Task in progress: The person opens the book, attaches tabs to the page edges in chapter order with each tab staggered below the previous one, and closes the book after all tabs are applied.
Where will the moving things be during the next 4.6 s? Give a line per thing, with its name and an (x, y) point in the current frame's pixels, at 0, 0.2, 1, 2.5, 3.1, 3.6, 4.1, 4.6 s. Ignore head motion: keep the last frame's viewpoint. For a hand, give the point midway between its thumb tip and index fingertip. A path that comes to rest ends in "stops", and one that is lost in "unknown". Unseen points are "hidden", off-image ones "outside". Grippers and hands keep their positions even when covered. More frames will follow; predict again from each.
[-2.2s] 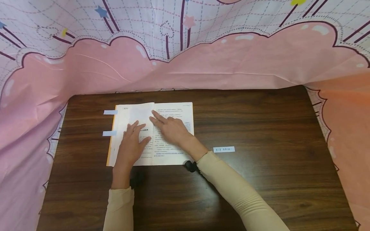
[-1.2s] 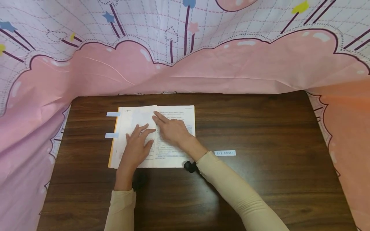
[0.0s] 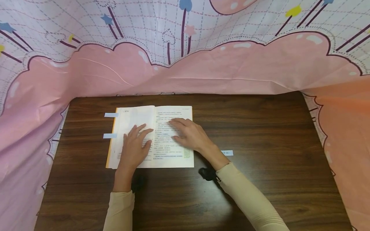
light blue index tab: (225, 153) (225, 153) (225, 153) (225, 153) (225, 153) (223, 154) (220, 158) (219, 158)
right hand: (174, 129) (177, 130) (190, 135) (217, 147) (223, 148) (229, 149) stops

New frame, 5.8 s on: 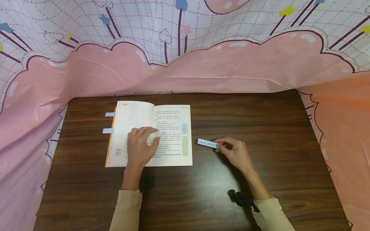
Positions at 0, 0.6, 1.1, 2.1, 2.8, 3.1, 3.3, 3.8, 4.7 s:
light blue index tab: (208, 144) (203, 139) (201, 139) (194, 141) (195, 148) stops
left hand: (161, 133) (161, 132) (165, 135) (177, 139) (179, 144) (180, 147) (183, 150) (186, 151) (185, 151)
right hand: (217, 144) (213, 139) (211, 139) (203, 140) (203, 145) (203, 146) (202, 147) (202, 148) (195, 148)

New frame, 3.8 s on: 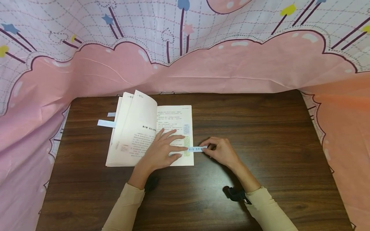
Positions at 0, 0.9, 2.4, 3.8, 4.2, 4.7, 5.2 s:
light blue index tab: (197, 150) (197, 149) (197, 150) (194, 151) (188, 158) stops
left hand: (187, 151) (187, 151) (187, 152) (176, 145) (165, 136) (138, 131) (125, 133)
right hand: (204, 148) (197, 148) (196, 148) (195, 144) (197, 141) stops

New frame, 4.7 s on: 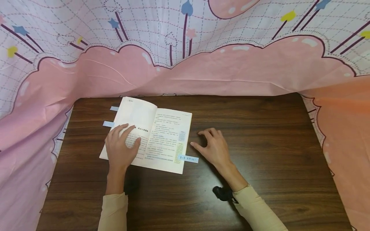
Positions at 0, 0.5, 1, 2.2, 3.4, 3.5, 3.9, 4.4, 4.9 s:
yellow paperback book: (150, 137) (150, 137) (151, 137) (155, 137) (157, 137) (157, 137) (160, 137) (169, 137) (170, 137)
light blue index tab: (188, 158) (188, 158) (188, 158) (197, 155) stops
left hand: (140, 132) (127, 134) (127, 135) (119, 132) (125, 126) (130, 126) (145, 129) (159, 129) (172, 127)

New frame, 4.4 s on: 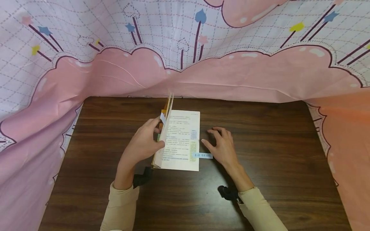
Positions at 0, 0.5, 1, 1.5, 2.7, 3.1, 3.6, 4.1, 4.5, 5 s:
left hand: (166, 129) (179, 128) (183, 130) (184, 132) (182, 127) (180, 127) (179, 127) unknown
right hand: (208, 136) (208, 136) (211, 135) (212, 135) (194, 145) stops

